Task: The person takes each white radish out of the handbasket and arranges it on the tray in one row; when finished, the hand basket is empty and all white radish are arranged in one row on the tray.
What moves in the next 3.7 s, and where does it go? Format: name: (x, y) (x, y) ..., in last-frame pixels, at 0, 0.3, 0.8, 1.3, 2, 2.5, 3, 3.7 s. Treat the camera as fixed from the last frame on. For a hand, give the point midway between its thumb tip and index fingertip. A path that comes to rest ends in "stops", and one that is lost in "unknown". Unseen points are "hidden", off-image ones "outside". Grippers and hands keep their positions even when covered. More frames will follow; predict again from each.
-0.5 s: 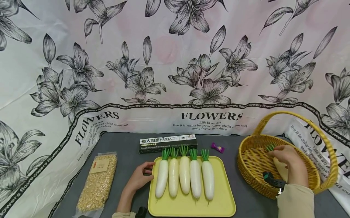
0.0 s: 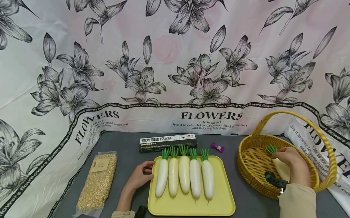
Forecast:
white radish with green leaves: hidden hidden (258, 165) (259, 164) (261, 153) (249, 159) (230, 164) (219, 172)

